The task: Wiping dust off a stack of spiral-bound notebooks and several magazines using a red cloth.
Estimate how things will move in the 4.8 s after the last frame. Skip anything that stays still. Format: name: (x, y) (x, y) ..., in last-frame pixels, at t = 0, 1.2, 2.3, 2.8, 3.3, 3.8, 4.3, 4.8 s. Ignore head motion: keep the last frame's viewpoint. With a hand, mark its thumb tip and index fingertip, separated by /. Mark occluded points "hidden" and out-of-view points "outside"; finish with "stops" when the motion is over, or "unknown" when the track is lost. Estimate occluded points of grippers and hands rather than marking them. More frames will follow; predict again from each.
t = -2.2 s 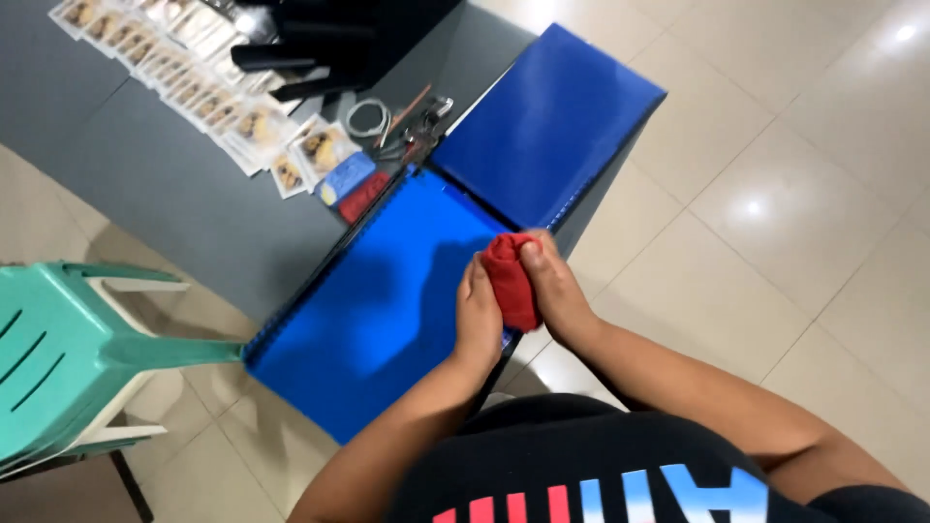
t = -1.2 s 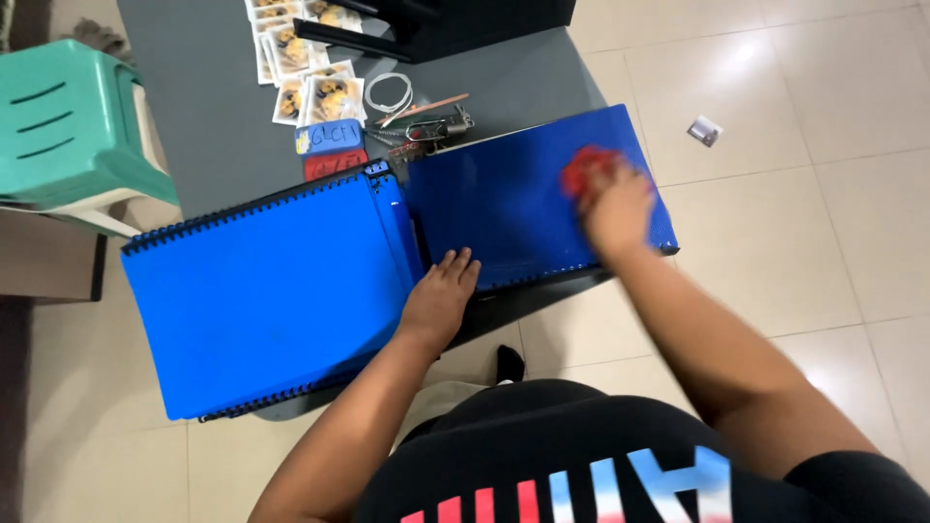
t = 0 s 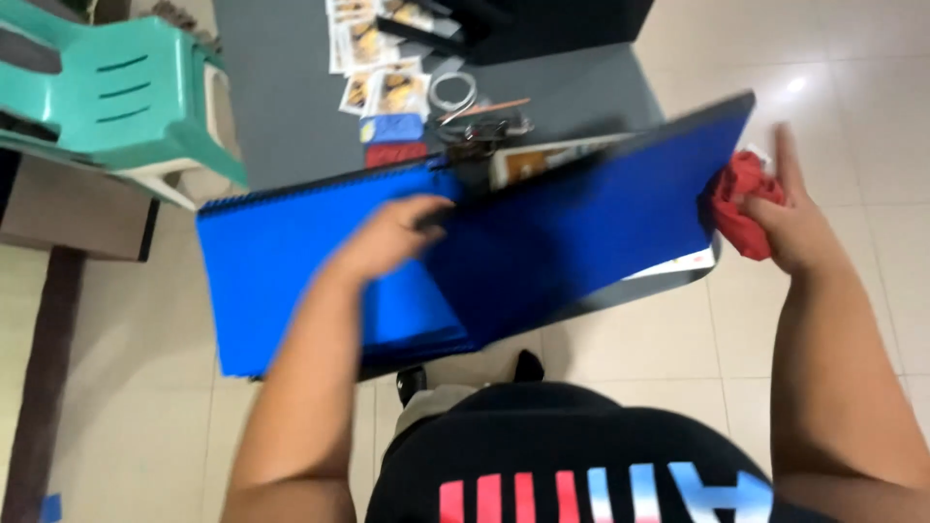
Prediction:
red cloth: (743, 202) (400, 226) (422, 327) (444, 270) (450, 272) (510, 174) (687, 167) (644, 145)
dark blue spiral-bound notebook: (581, 225) (338, 288) (313, 256) (340, 266) (332, 264) (334, 275) stops
left hand: (439, 235)/(448, 204) (235, 238)/(211, 200) (264, 362)/(271, 341) (290, 334)/(274, 276) (267, 266)/(222, 229) (463, 298)/(480, 269) (519, 272)/(534, 241) (515, 299)/(537, 251)
right hand: (743, 205)/(787, 128) (412, 243)/(394, 182) (428, 338)/(416, 294) (436, 267)/(455, 209) (441, 272)/(464, 225) (518, 199)/(525, 154) (677, 184)/(678, 158) (640, 161)/(650, 155)

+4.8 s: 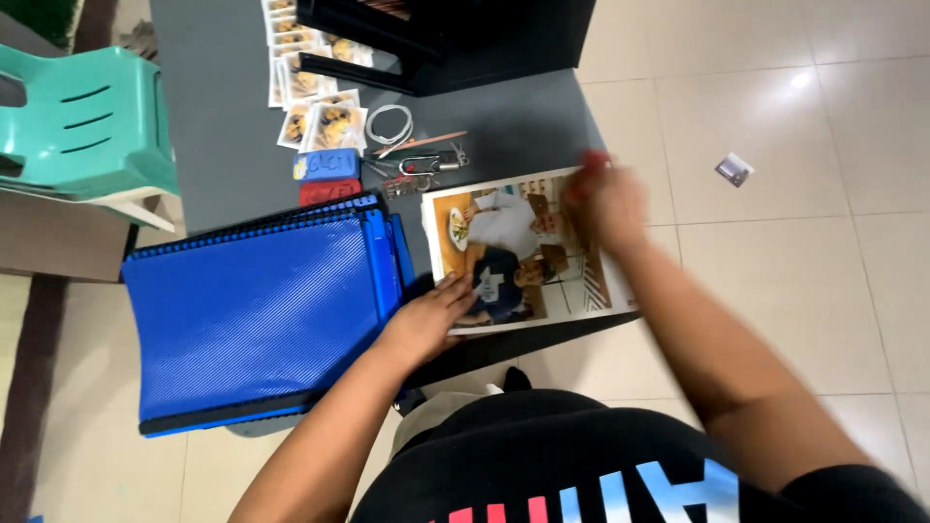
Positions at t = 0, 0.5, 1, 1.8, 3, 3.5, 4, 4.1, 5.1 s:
red cloth: (587, 177) (718, 206) (501, 277) (420, 238) (441, 261) (496, 221) (524, 271) (574, 256) (593, 5)
Gateway Life magazine with two men on the cover: (526, 250) (539, 224) (546, 252) (231, 299) (248, 323) stops
Gateway Life magazine with two men on the cover: hidden (530, 248) (530, 248) (530, 248) (530, 248) (530, 248) (530, 248) (530, 248) (514, 207)
left hand: (449, 343)/(471, 293) (439, 233)/(437, 217) (445, 248)/(447, 238) (21, 376)/(34, 340) (232, 338)/(207, 295) (473, 350)/(466, 304) (476, 332)/(466, 290) (481, 333)/(469, 298) (520, 294)/(508, 256)
right hand: (583, 194)/(594, 187) (727, 216)/(735, 171) (504, 309)/(502, 280) (395, 262)/(399, 240) (442, 267)/(457, 226) (490, 239)/(496, 208) (535, 298)/(536, 274) (580, 275)/(584, 249) (623, 4)/(626, 4)

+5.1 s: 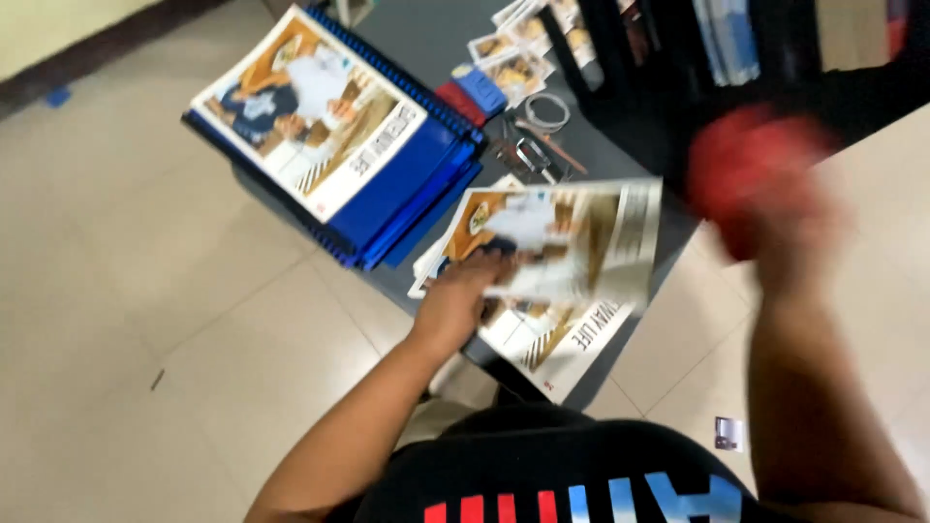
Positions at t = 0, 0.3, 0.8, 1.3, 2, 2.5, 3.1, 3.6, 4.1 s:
red cloth: (744, 174) (669, 178) (564, 212) (654, 232) (506, 150) (316, 33) (512, 364) (533, 221) (559, 193)
Gateway Life magazine with two men on the cover: (545, 240) (493, 228) (512, 287) (538, 159) (370, 147) (200, 17) (302, 119) stops
left hand: (480, 291)/(503, 260) (465, 284)/(460, 260) (488, 329)/(472, 315) (622, 239)/(585, 194) (384, 242)/(343, 233) (164, 78)/(156, 79) (431, 263)/(418, 247) (585, 359)/(523, 304) (569, 387)/(541, 336)
right hand: (762, 196)/(765, 198) (669, 200)/(651, 197) (580, 213)/(555, 202) (644, 273)/(617, 193) (491, 123)/(484, 87) (283, 11)/outside (534, 343)/(497, 346) (555, 242)/(529, 219) (559, 205)/(545, 177)

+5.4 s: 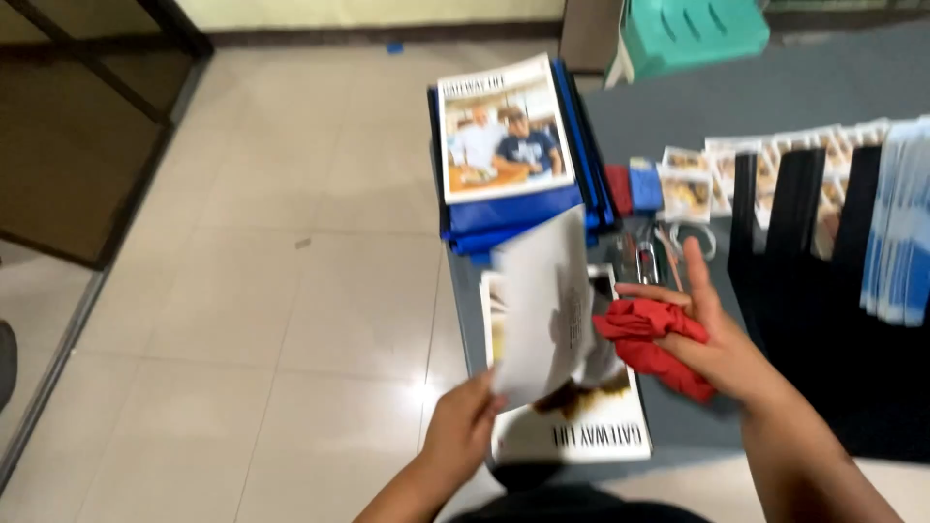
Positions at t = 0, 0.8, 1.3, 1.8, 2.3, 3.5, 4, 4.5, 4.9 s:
red cloth: (652, 340) (605, 170) (623, 176) (549, 343) (639, 326) (681, 331) (575, 204) (564, 181) (526, 364)
Gateway Life magazine with two men on the cover: (545, 308) (523, 120) (512, 140) (507, 134) (507, 134) (507, 134) hidden hidden hidden
Gateway Life magazine with a couple on a yellow cover: (574, 407) (574, 407) (574, 407) (574, 407) (559, 331) (564, 303) (499, 140) (498, 137) (506, 156)
left hand: (496, 393)/(498, 355) (501, 186)/(516, 162) (513, 236)/(525, 203) (531, 421)/(503, 349) (498, 370)/(489, 338) (451, 340)/(460, 314) (447, 188)/(439, 171) (456, 186)/(447, 173) (488, 336)/(500, 303)
right hand: (659, 337)/(689, 237) (583, 146)/(575, 128) (639, 179)/(635, 140) (551, 368)/(546, 335) (640, 350)/(635, 314) (688, 319)/(682, 287) (577, 202)/(579, 164) (562, 180)/(573, 147) (544, 378)/(518, 361)

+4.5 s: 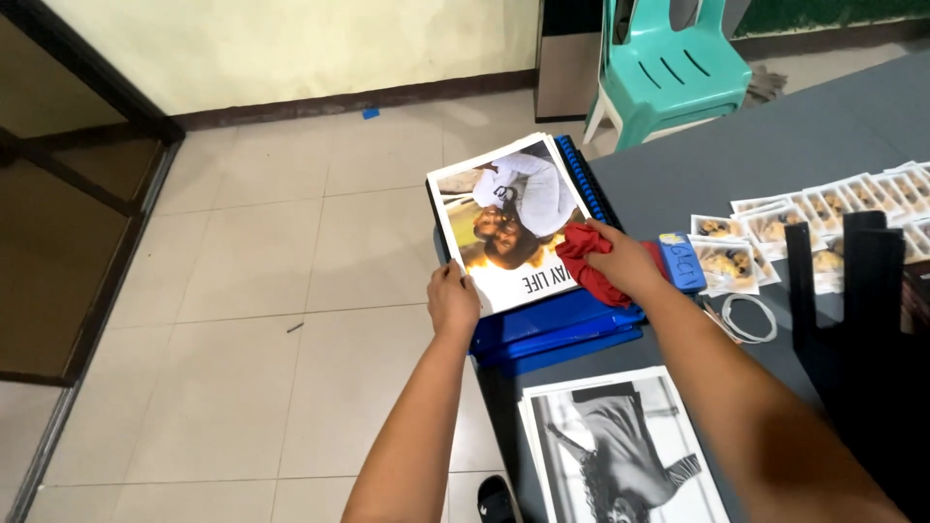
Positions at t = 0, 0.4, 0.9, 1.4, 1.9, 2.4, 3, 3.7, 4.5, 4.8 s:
red cloth: (589, 260) (592, 500) (628, 408) (658, 414) (664, 416) (710, 424) (631, 443) (837, 473) (713, 417) (635, 302)
Gateway Life magazine with a black-and-white woman cover: (622, 453) (622, 453) (622, 453) (625, 476) (646, 506) (629, 458) (636, 465) (655, 462) (611, 334) (539, 199)
left hand: (468, 276)/(455, 261) (538, 462)/(544, 417) (568, 510)/(528, 468) (575, 503)/(534, 472) outside/(599, 472) outside (553, 504)/(548, 479) outside/(569, 508) (518, 427)/(531, 388) (483, 281)/(450, 238)
right hand: (588, 260)/(592, 221) (618, 515)/(584, 497) (648, 435)/(626, 396) (671, 441)/(663, 399) (674, 439)/(665, 397) (702, 421)/(701, 386) (652, 439)/(642, 419) (846, 476)/(804, 384) (712, 357)/(687, 349) (638, 247)/(636, 241)

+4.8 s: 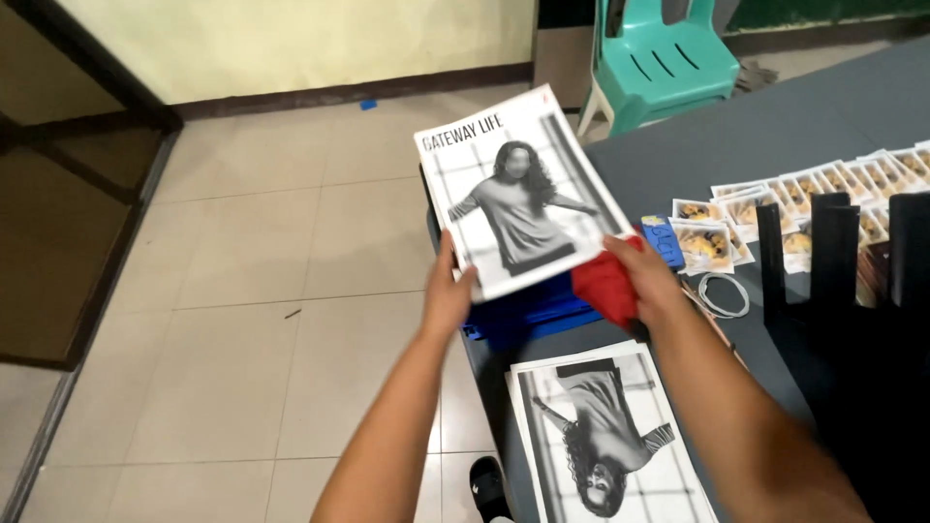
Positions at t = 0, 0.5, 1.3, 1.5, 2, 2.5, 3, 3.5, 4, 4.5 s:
red cloth: (607, 286) (619, 315) (626, 367) (627, 369) (779, 338) (743, 337) (698, 336) (642, 357) (634, 426) (580, 258)
Gateway Life magazine with a black-and-white woman cover: (523, 193) (506, 206) (506, 206) (506, 206) (506, 206) (506, 206) (506, 206) (506, 206) (506, 206) hidden
Gateway Life magazine with a black-and-white woman cover: (603, 436) (603, 436) (603, 436) (597, 438) (601, 420) (661, 421) (603, 412) (587, 427) (518, 339) (494, 199)
left hand: (473, 266)/(444, 227) (479, 288)/(454, 258) (539, 454)/(503, 419) (541, 445)/(512, 407) (563, 513)/(563, 440) (571, 444)/(596, 418) (589, 493)/(607, 464) (566, 495)/(583, 477) (464, 374)/(459, 352) (432, 208)/(431, 199)
right hand: (609, 238)/(610, 233) (619, 287)/(635, 267) (625, 391)/(617, 352) (627, 389)/(623, 348) (774, 313)/(788, 288) (695, 407)/(642, 368) (678, 326)/(659, 290) (663, 379)/(643, 340) (624, 402)/(620, 338) (570, 234)/(576, 209)

